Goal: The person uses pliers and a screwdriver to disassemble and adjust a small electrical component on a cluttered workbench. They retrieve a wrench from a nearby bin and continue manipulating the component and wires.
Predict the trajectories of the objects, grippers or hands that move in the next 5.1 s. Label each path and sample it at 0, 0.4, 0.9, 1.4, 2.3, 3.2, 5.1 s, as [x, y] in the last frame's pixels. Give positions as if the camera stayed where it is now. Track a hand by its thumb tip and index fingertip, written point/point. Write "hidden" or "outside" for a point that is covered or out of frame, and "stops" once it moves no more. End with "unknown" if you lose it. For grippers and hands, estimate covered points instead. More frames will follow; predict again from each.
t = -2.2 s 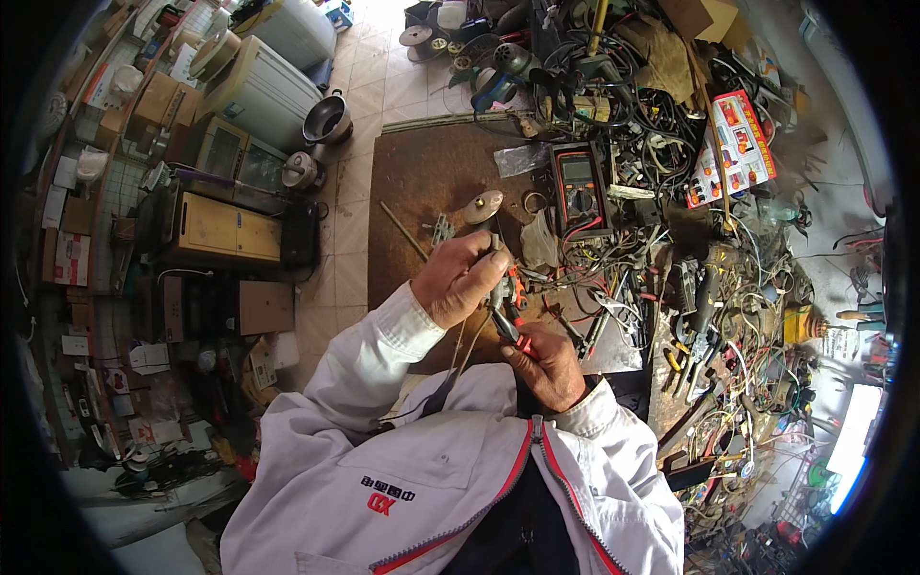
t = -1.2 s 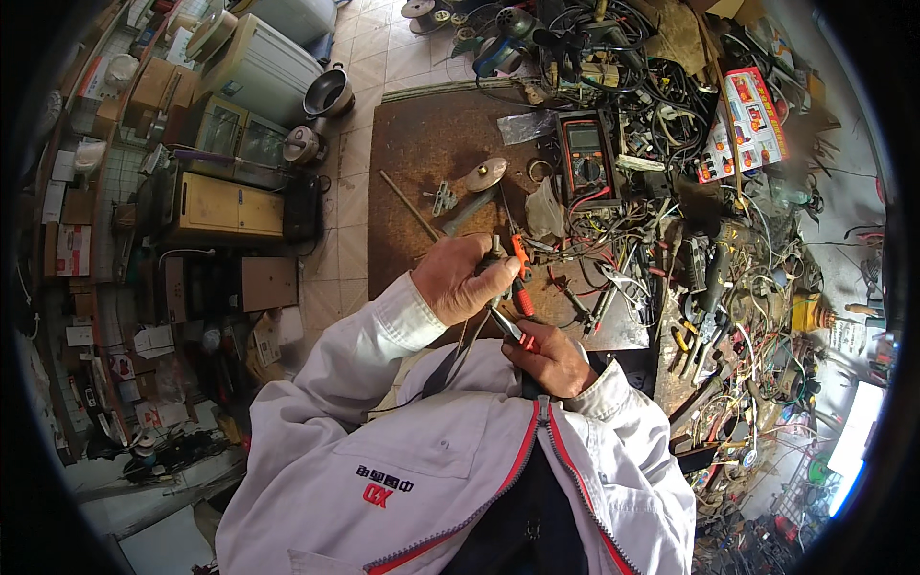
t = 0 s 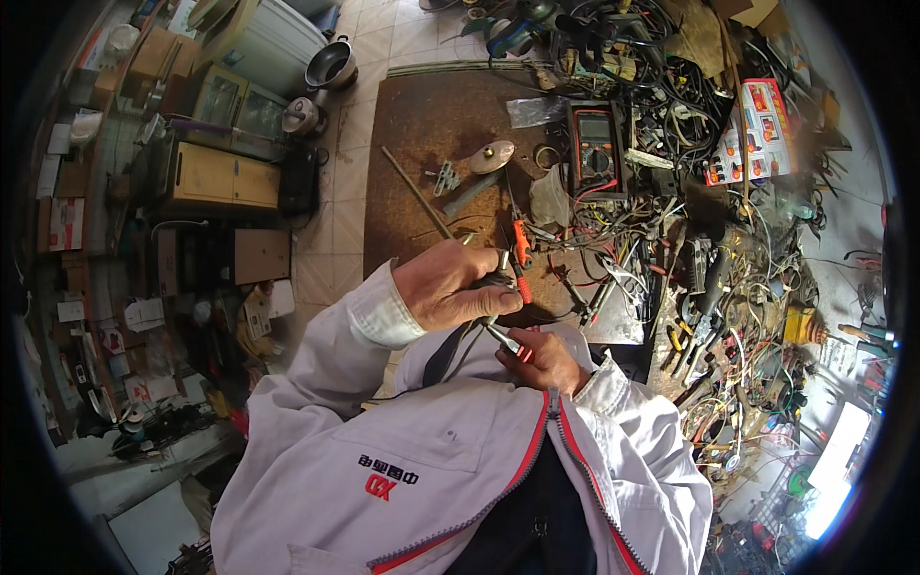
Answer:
grey metal valve component with wires: [496, 275] [494, 273] [472, 246] [465, 228] [416, 182] [456, 198] [399, 148]
red-handled pliers: [510, 344] [505, 344] [569, 302] [609, 283] [610, 275] [609, 260] [609, 279]
left hand: [513, 305]/[493, 297] [519, 306]/[464, 287] [478, 234]/[483, 243] [442, 196]/[482, 216] [382, 151]/[436, 181] [450, 162]/[471, 193] [380, 121]/[399, 136]
right hand: [499, 358]/[502, 348] [495, 354]/[513, 354] [566, 329]/[569, 325] [599, 288]/[604, 286] [602, 285]/[609, 282] [599, 270]/[621, 247] [569, 322]/[580, 313]

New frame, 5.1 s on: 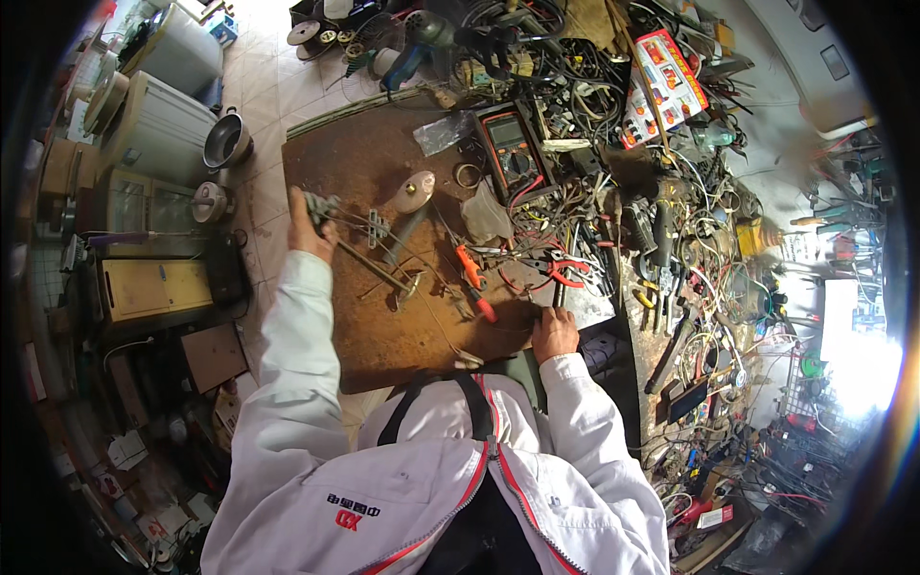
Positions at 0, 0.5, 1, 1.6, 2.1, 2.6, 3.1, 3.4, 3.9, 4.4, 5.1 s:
grey metal valve component with wires: [321, 211] [368, 229] [379, 233] [379, 233] hidden hidden hidden hidden hidden hidden hidden
left hand: [293, 188]/[315, 198] [338, 211]/[351, 224] [289, 337]/[292, 338] [221, 288]/[230, 289] [183, 201]/[187, 207] [186, 81]/[190, 85] [200, 65]/[201, 71] [207, 48]/[207, 52] outside outside outside
right hand: [537, 323]/[544, 311] [544, 291]/[556, 275] [391, 337]/[395, 325] [282, 272]/[290, 258] [219, 116]/[226, 110] [295, 99]/[305, 102] [282, 5]/[289, 6] outside outside outside outside

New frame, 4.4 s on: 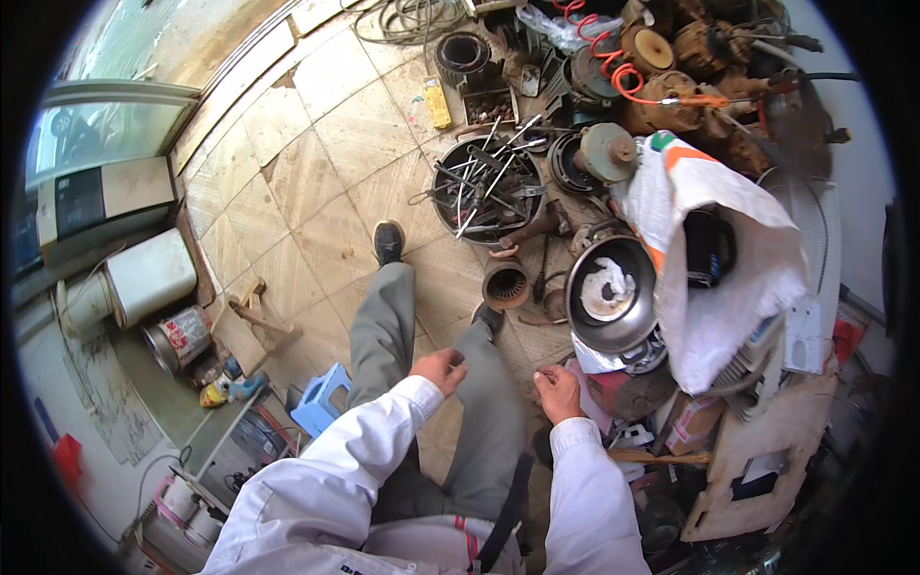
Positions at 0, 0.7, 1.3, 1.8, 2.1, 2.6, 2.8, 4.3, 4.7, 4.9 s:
dark open-end wrench: hidden hidden hidden hidden hidden hidden hidden [484, 139] [457, 108] [428, 137]
long T-handle socket wrench: [486, 190] [483, 172] [482, 182] [484, 168] [465, 137] [464, 172] [469, 190] [496, 178] [493, 154] [487, 163]
left hand: [463, 368]/[457, 360] [443, 280]/[440, 267] [444, 275]/[440, 264] [446, 277]/[442, 267] [444, 275]/[440, 265] [442, 274]/[439, 262] [441, 272]/[438, 261] [477, 161]/[470, 159] [466, 130]/[457, 133] [435, 155]/[421, 160]
right hand: [536, 375]/[538, 372] [466, 237]/[463, 243] [489, 261]/[485, 269] [483, 247]/[479, 259] [473, 211]/[470, 227] [480, 250]/[481, 263] [485, 266]/[486, 279] [477, 261]/[466, 276] [470, 233]/[459, 241] [452, 223]/[446, 228]

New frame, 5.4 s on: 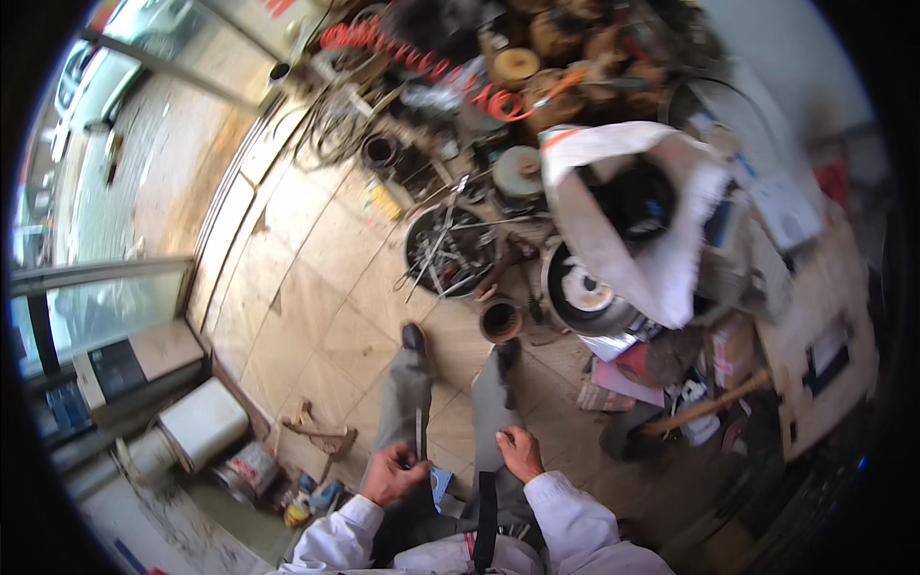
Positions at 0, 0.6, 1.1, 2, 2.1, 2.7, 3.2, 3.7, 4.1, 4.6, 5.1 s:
dark open-end wrench: [418, 438] outside outside outside outside outside [766, 556] [789, 532] [801, 518] [807, 508] [808, 506]
left hand: [428, 466]/[410, 470] outside/[579, 571] [702, 553]/[690, 553] [733, 533]/[730, 530] [732, 522]/[731, 519] [751, 539]/[749, 537] [769, 533]/[767, 531] [785, 513]/[783, 512] [792, 504]/[791, 504] [782, 516]/[787, 510] [795, 505]/[794, 503]
right hand: [495, 436]/[497, 435] outside outside outside outside outside [767, 556]/[762, 558] [788, 534]/[785, 537] [800, 521]/[797, 522] [807, 510]/[804, 511] [808, 508]/[805, 508]

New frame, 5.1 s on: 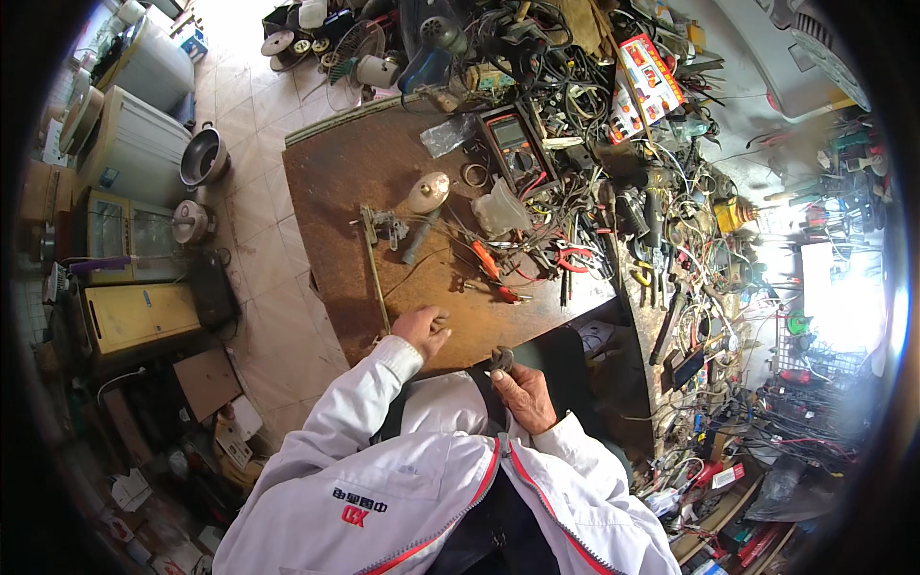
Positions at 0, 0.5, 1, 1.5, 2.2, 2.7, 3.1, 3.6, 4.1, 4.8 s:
grey metal valve component with wires: [384, 227] [384, 227] [384, 227] [384, 227] [361, 202] [303, 225] [406, 314] [476, 325] [486, 330] [490, 334]
dark open-end wrench: [500, 365] [639, 347] [569, 266] [555, 283] [547, 267] [556, 262] [583, 263] [523, 338] [518, 348] [514, 353]
left hand: [448, 333]/[441, 316] [511, 303]/[485, 307] [511, 302]/[501, 304] [465, 286]/[453, 287] [362, 210]/[359, 176] [335, 230]/[313, 206] [419, 309]/[393, 317] [492, 324]/[469, 332] [494, 335]/[486, 342] [501, 337]/[486, 350]
right hand: [498, 369]/[496, 385] [635, 343]/[629, 366] [576, 268]/[559, 269] [557, 288]/[545, 296] [548, 275]/[546, 279] [556, 267]/[547, 270] [580, 267]/[564, 277] [529, 342]/[524, 351] [521, 343]/[518, 359] [517, 350]/[518, 365]

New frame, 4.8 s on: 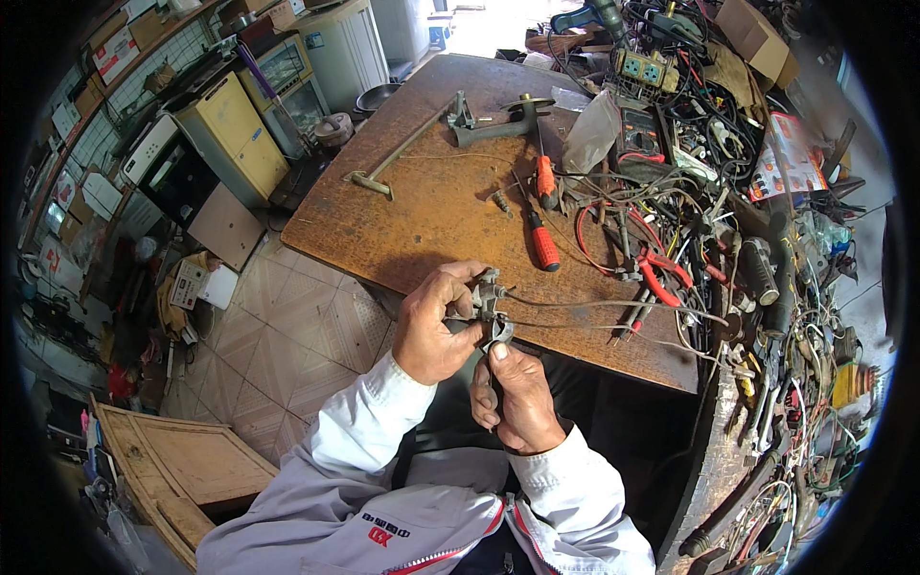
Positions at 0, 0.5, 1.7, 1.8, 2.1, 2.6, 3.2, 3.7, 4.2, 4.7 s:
left hand: [495, 318]/[459, 310] [488, 320]/[460, 312] [489, 326]/[473, 275] [488, 326]/[473, 272] [485, 324]/[474, 270] [485, 326]/[478, 272] [485, 325]/[478, 273] stops
right hand: [502, 342]/[484, 380] [502, 349]/[482, 353] [499, 350]/[481, 349] [498, 351]/[481, 350] [498, 351]/[481, 344] [498, 344]/[485, 350] [498, 357]/[482, 351] [497, 358]/[483, 350] [497, 357]/[494, 372] [493, 358]/[475, 354]

